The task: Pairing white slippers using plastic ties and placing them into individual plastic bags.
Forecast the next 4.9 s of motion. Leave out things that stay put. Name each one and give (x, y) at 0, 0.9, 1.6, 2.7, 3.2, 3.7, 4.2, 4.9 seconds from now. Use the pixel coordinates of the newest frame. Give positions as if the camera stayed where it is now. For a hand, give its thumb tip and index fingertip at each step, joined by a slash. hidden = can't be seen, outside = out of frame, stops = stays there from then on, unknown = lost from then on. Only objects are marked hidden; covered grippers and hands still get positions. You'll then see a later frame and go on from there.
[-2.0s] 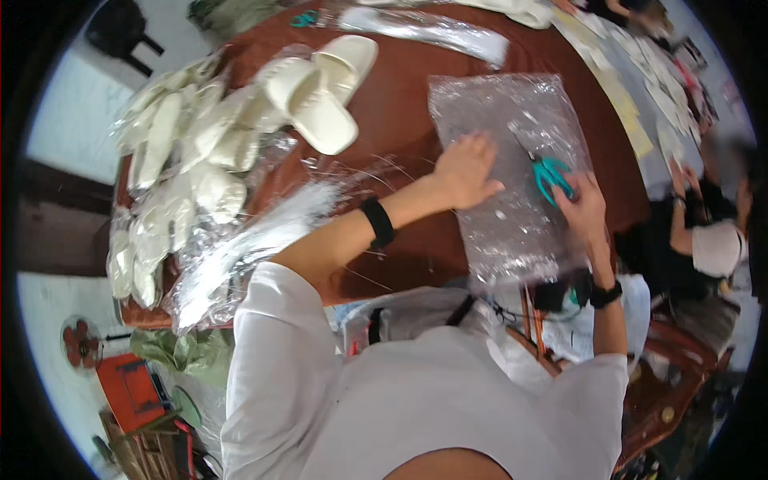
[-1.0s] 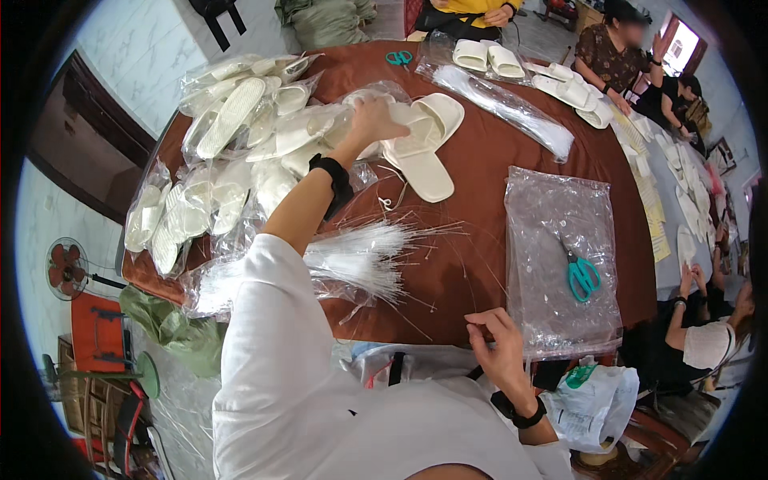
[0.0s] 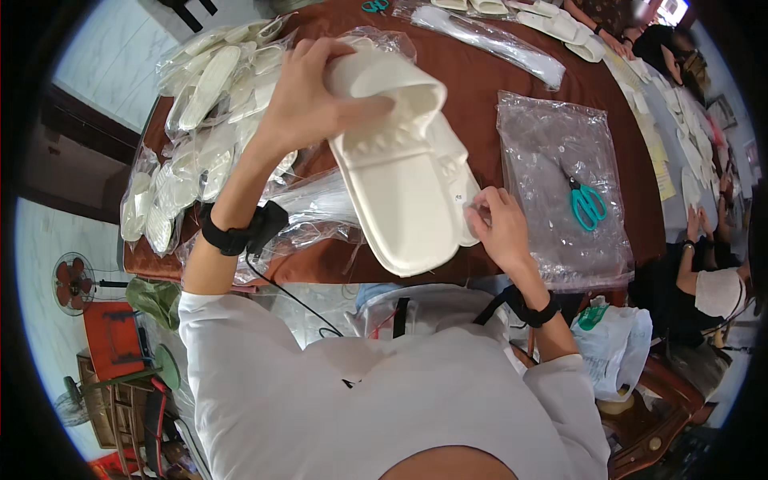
white slipper: (394, 162) (394, 129) (358, 160) (365, 227) (382, 235) stops
white slipper: (455, 170) hidden (434, 89) (442, 208) stops
left hand: (377, 106)/(350, 51) (363, 60)/(338, 31) (294, 53)/(298, 44) (358, 233)/(345, 177) (371, 250)/(363, 189) (372, 208)/(368, 177) (388, 182)/(388, 174) (390, 171)/(388, 165)
right hand: (473, 210)/(482, 199) (463, 229)/(476, 205) (468, 205)/(473, 203) (483, 212)/(490, 210) (468, 230)/(473, 206) (459, 230)/(462, 206) (459, 231)/(461, 206) (454, 217)/(452, 198)

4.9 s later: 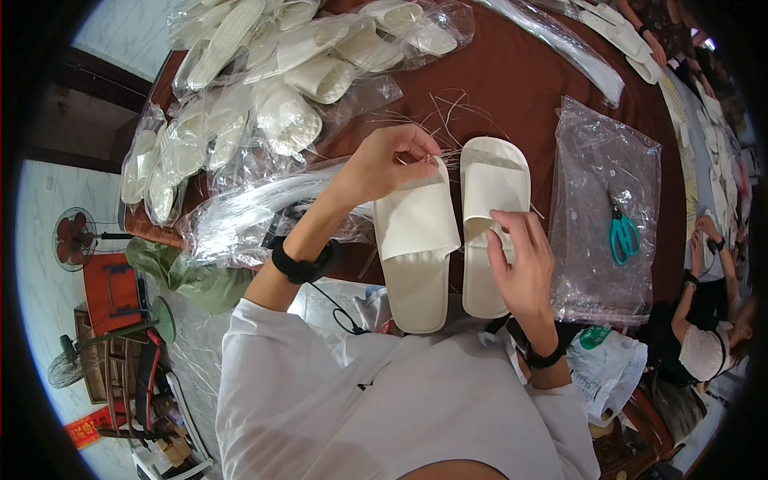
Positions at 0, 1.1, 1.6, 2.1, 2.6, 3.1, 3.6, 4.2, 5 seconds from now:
white slipper: (416, 245) (416, 245) (420, 246) (420, 244) (421, 237) (425, 237) (529, 285) (657, 214) (691, 251)
white slipper: (494, 223) (494, 223) (494, 223) (495, 227) (490, 230) (491, 229) (605, 259) (676, 211) (704, 268)
thin plastic tie: (437, 158) (440, 174) (458, 165) hidden hidden hidden hidden hidden hidden
left hand: (432, 169)/(431, 160) (435, 181)/(432, 163) (426, 233)/(423, 180) (423, 256)/(424, 185) (420, 245)/(417, 179) (423, 251)/(420, 184) (415, 192)/(418, 185) (530, 308)/(558, 279) (293, 91)/(287, 64)
right hand: (495, 235)/(499, 214) (455, 179)/(457, 170) (466, 169)/(470, 161) (469, 265)/(476, 252) (485, 285)/(494, 274) (451, 239)/(464, 227) (572, 279)/(575, 256) (683, 215)/(677, 227) (550, 272)/(550, 267)

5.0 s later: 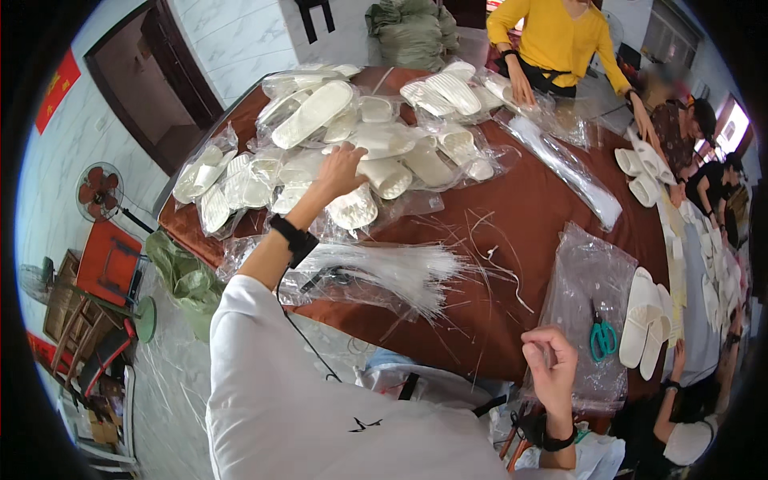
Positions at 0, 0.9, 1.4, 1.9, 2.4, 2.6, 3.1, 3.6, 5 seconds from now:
white slipper: (378, 140) (418, 193) (425, 197) (419, 197) (400, 212) (443, 150) (457, 163) (441, 234) (441, 234)
white slipper: (386, 175) (406, 237) (406, 248) (399, 251) (438, 240) (478, 194) (510, 198) (501, 278) (501, 278)
clear plastic bag: (382, 164) (419, 227) (418, 235) (413, 234) (440, 236) (475, 213) (529, 153) (603, 224) (589, 325)
left hand: (360, 177)/(361, 152) (376, 252)/(387, 253) (464, 264)/(457, 239) (456, 250)/(447, 238) (479, 183)/(464, 186) (476, 107)/(465, 121) outside/(488, 15) (692, 51)/(670, 64) (541, 341)/(562, 303)
right hand: (531, 348)/(531, 344) (668, 472)/outside outside outside (467, 335)/(476, 330) (481, 323)/(488, 320) (527, 296)/(557, 276) (626, 282)/(617, 274) (649, 340)/(636, 342)

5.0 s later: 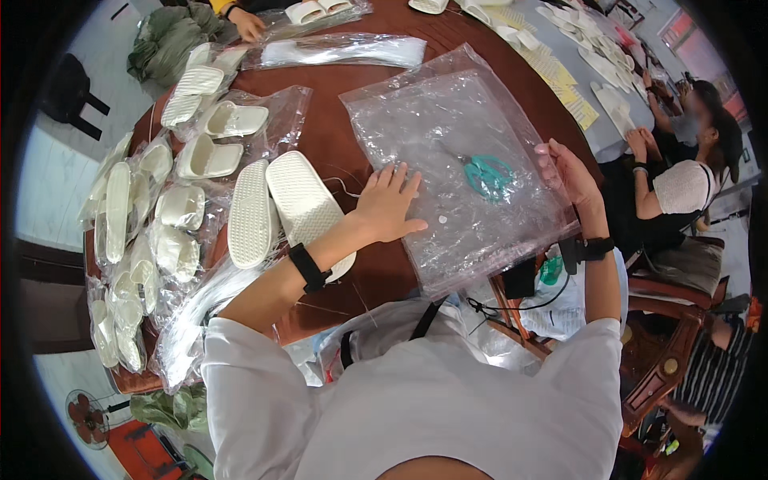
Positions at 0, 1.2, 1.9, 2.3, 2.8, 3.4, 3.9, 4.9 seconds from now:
white slipper: (251, 214) (251, 214) (259, 212) (262, 209) (221, 210) (300, 257) (288, 266) (288, 266)
white slipper: (308, 210) (308, 210) (310, 215) (318, 209) (390, 223) (374, 227) (359, 234) (359, 234)
left hand: (422, 225)/(416, 173) (437, 231)/(430, 175) (252, 273)/(244, 223) (241, 258)/(248, 221) (173, 229)/(164, 205) (256, 219)/(264, 215) (261, 258)/(259, 244) (330, 294)/(328, 286)
right hand: (548, 142)/(534, 153) (499, 182)/(508, 169) (375, 260)/(342, 235) (367, 254)/(331, 233) (427, 190)/(406, 168) (345, 171)/(337, 167) (353, 286)/(354, 275) (351, 290)/(347, 285)

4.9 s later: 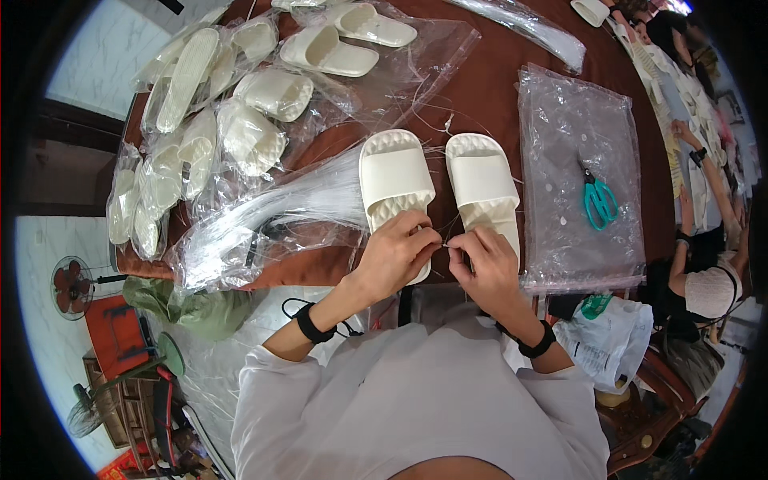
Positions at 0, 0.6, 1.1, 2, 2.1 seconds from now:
white slipper: (397, 202) (397, 202) (397, 202) (438, 196) (448, 195)
white slipper: (485, 202) (485, 202) (485, 202) (507, 180) (517, 179)
left hand: (431, 250)/(436, 241) (433, 255)/(441, 246) (437, 259)/(446, 245) (401, 216)/(395, 166) (411, 218)/(403, 166)
right hand: (456, 253)/(459, 249) (457, 253)/(461, 249) (464, 258)/(465, 253) (470, 210)/(488, 183) (482, 210)/(498, 184)

